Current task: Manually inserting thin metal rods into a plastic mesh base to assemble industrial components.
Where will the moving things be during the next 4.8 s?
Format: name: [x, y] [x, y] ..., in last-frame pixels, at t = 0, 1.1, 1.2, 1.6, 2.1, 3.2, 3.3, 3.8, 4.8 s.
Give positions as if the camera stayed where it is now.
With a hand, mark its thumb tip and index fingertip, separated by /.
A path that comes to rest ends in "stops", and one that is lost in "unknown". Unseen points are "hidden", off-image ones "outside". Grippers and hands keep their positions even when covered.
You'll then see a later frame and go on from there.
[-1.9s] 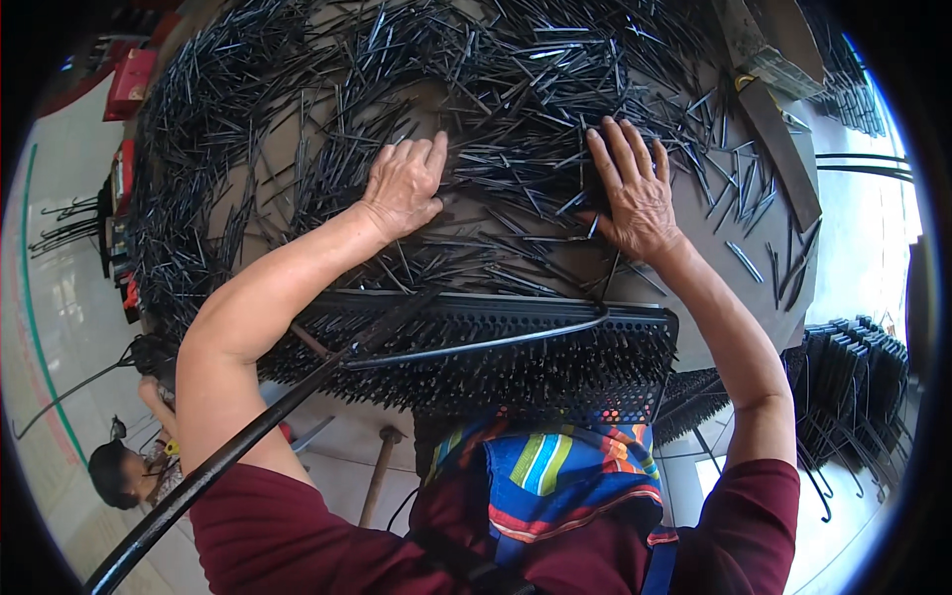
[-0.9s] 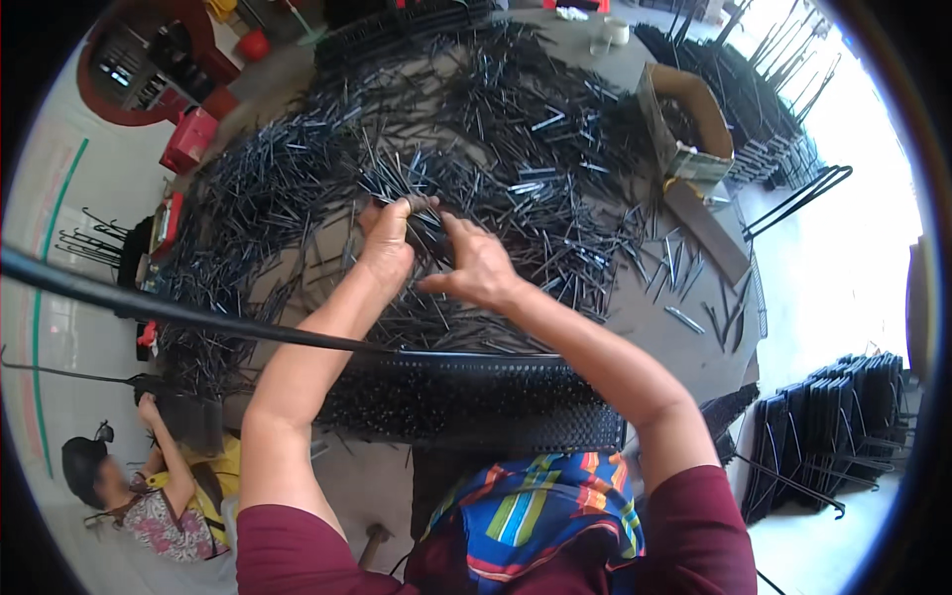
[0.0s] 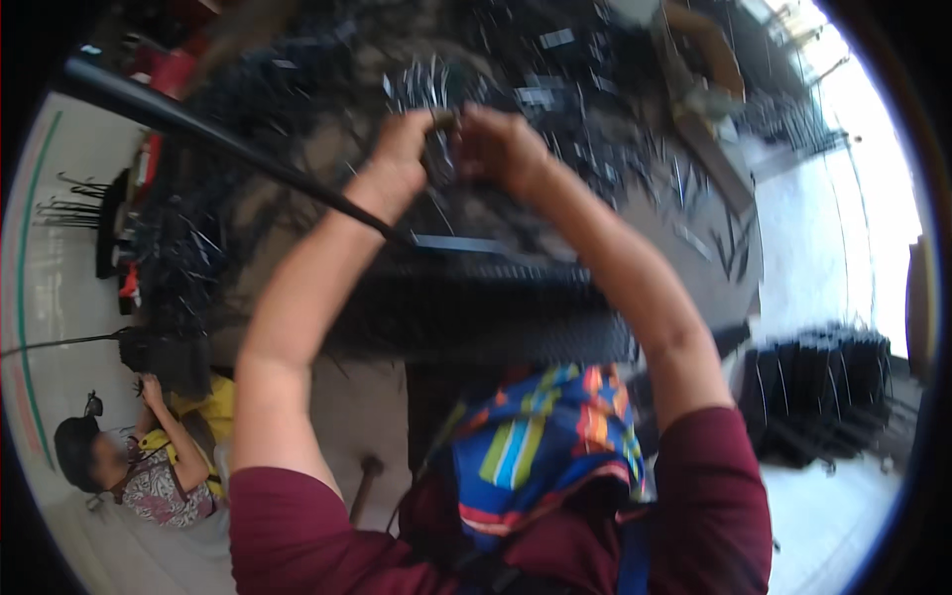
bundle of thin black metal rods: [431, 131] [375, 320] [393, 326] [500, 403] [525, 434] [521, 389] [514, 387] [480, 385] [468, 381]
left hand: [447, 115]/[454, 119] [406, 329]/[380, 302] [427, 342]/[402, 318] [512, 416]/[516, 391] [526, 475]/[547, 448] [543, 411]/[548, 392] [537, 409]/[541, 393] [498, 400]/[498, 391] [489, 397]/[490, 377]
right hand: [465, 107]/[447, 124] [440, 298]/[401, 316] [449, 302]/[416, 315] [566, 347]/[544, 330] [522, 412]/[509, 405] [550, 383]/[549, 382] [546, 382]/[545, 383] [515, 342]/[516, 334] [488, 361]/[494, 353]

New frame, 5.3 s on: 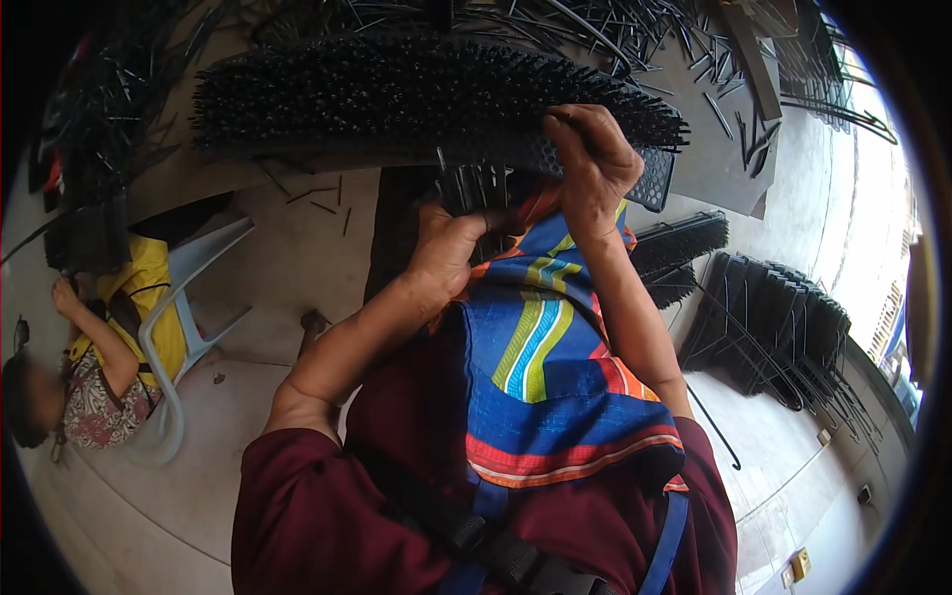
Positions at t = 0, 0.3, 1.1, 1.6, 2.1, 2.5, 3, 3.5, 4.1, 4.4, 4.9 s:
bundle of thin black metal rods: [476, 196] [478, 194] [477, 198] [478, 202] [487, 201] [489, 229] [485, 204] [488, 202] [484, 202] [483, 202] [476, 207]
left hand: [508, 218]/[508, 200] [505, 216]/[506, 198] [512, 218]/[514, 197] [511, 219]/[508, 204] [515, 222]/[514, 213] [510, 251]/[507, 241] [523, 227]/[525, 206] [517, 222]/[516, 205] [516, 224]/[515, 212] [515, 221]/[513, 204] [509, 227]/[511, 205]
right hand: [551, 123]/[557, 116] [533, 129]/[538, 118] [513, 186]/[514, 184] [569, 133]/[577, 125] [563, 134]/[571, 124] [552, 131]/[556, 120] [528, 194]/[526, 189] [597, 138]/[601, 131] [566, 146]/[571, 134] [567, 138]/[574, 129] [520, 186]/[521, 187]

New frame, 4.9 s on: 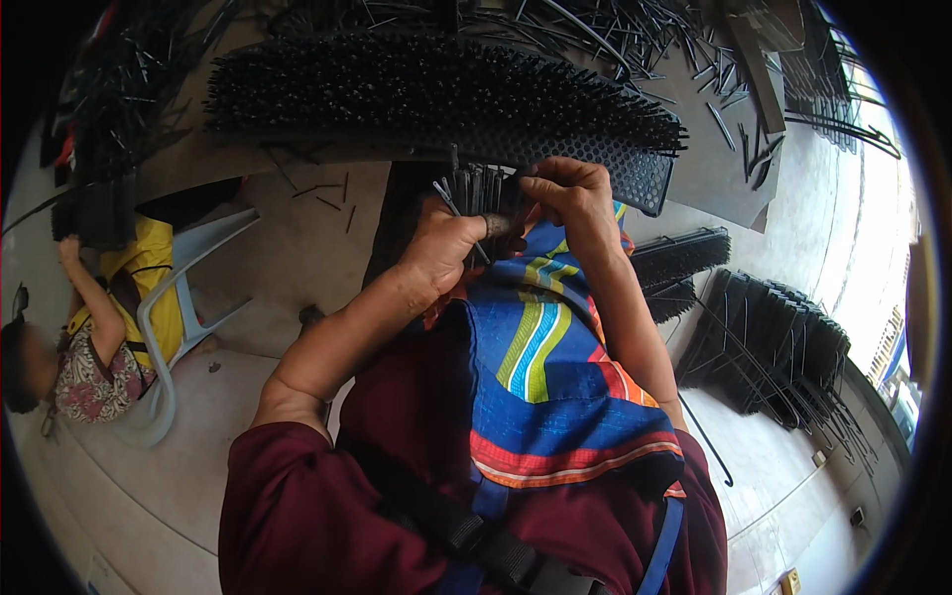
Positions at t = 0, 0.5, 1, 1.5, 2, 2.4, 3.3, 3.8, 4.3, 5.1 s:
bundle of thin black metal rods: [479, 201] [449, 202] [455, 198] [449, 198] [441, 195] [448, 199] [455, 192] [469, 191] [477, 199] [491, 234]
left hand: [510, 222]/[514, 200] [484, 224]/[484, 208] [488, 222]/[486, 200] [483, 210]/[481, 193] [480, 212]/[483, 194] [480, 213]/[480, 200] [496, 206]/[496, 191] [499, 206]/[501, 196] [514, 220]/[517, 201] [514, 256]/[511, 236]
right hand: [523, 182]/[524, 184] [544, 135]/[547, 127] [514, 127]/[517, 118] [495, 116]/[495, 107] [487, 171]/[493, 161] [545, 126]/[551, 118] [505, 165]/[513, 151] [547, 131]/[554, 122] [513, 190]/[515, 191] [571, 133]/[579, 128]

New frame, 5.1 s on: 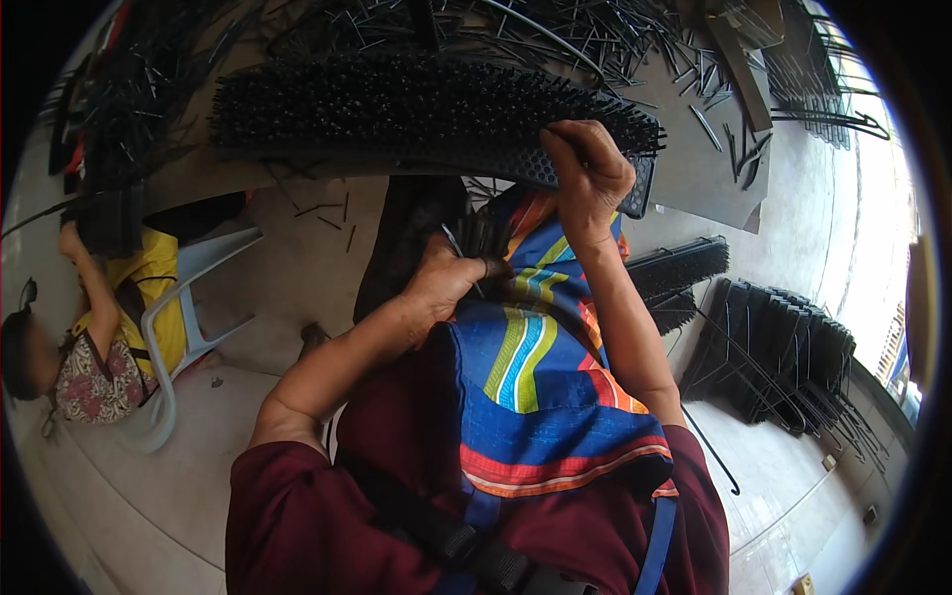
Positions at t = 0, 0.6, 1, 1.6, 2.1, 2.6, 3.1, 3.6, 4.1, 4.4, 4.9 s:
bundle of thin black metal rods: [480, 242] [475, 213] [475, 211] [506, 225] [534, 215] [531, 210] [528, 214] [536, 216] [525, 222] [529, 220] [532, 245]
left hand: [503, 263]/[500, 244] [503, 236]/[504, 226] [500, 233]/[500, 217] [525, 243]/[541, 228] [559, 234]/[564, 218] [563, 230]/[564, 213] [562, 235]/[560, 216] [564, 236]/[567, 216] [553, 246]/[549, 231] [560, 241]/[561, 221] [547, 270]/[553, 254]
right hand: [549, 139]/[557, 133] [546, 140]/[554, 134] [522, 144]/[528, 136] [538, 211]/[538, 215] [619, 182]/[618, 181] [631, 148]/[637, 143] [606, 144]/[614, 136] [575, 197]/[580, 190] [592, 146]/[598, 136] [559, 210]/[564, 207] [644, 164]/[651, 161]

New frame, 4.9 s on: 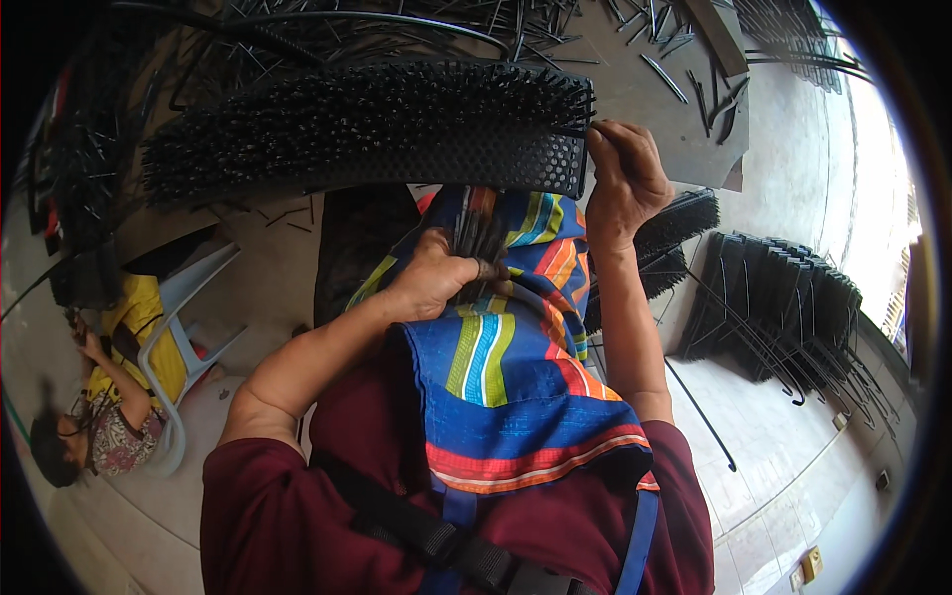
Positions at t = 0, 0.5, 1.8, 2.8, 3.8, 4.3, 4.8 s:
bundle of thin black metal rods: [478, 241] [475, 216] [485, 219] [478, 217] [465, 209] [470, 214] [446, 209]
single thin black metal rod: hidden hidden hidden hidden [613, 137] [579, 137] hidden
left hand: [496, 266]/[502, 247] [506, 235]/[505, 218] [515, 239]/[518, 216] [503, 237]/[504, 219] [496, 228]/[495, 213] [501, 234]/[504, 218] [482, 225]/[484, 214]
right hand: [591, 136]/[599, 132] [567, 158]/[576, 150] [524, 187]/[529, 187] [585, 140]/[589, 129] [637, 142]/[645, 139] [581, 155]/[589, 146] [537, 171]/[540, 169]

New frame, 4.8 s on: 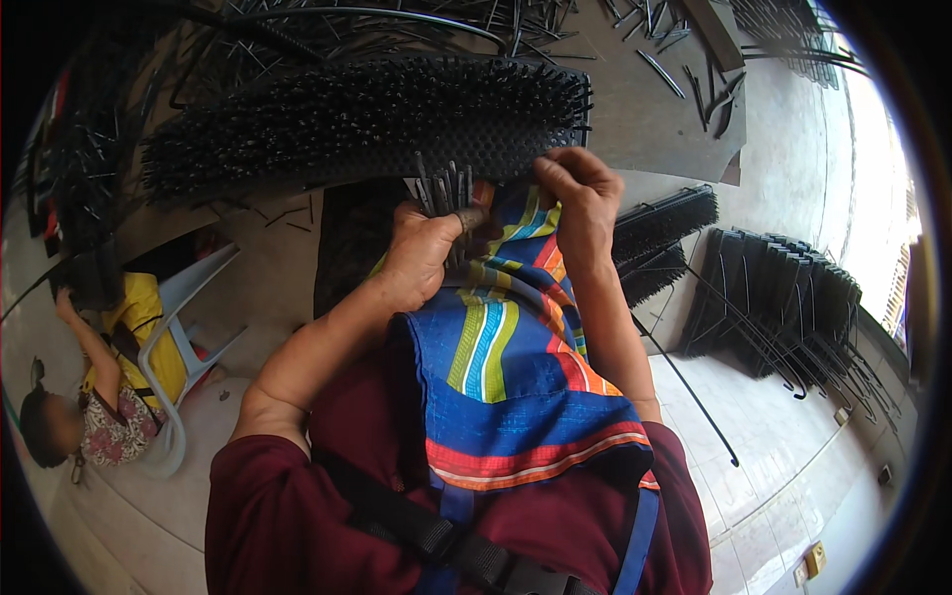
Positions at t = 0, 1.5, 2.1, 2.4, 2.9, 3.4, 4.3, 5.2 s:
bundle of thin black metal rods: [449, 202] [458, 211] [460, 231] [461, 223] [466, 201] [466, 197] stops
left hand: [485, 217]/[486, 207] [481, 229]/[492, 210] [482, 249]/[490, 232] [486, 248]/[491, 228] [495, 219]/[498, 201] [493, 210]/[497, 192] stops
right hand: [539, 164]/[541, 162] [489, 192]/[493, 184] [568, 134]/[569, 129] [561, 133]/[568, 124] [533, 129]/[537, 118] [527, 135]/[517, 106] [582, 131]/[593, 127] [523, 166]/[530, 161]

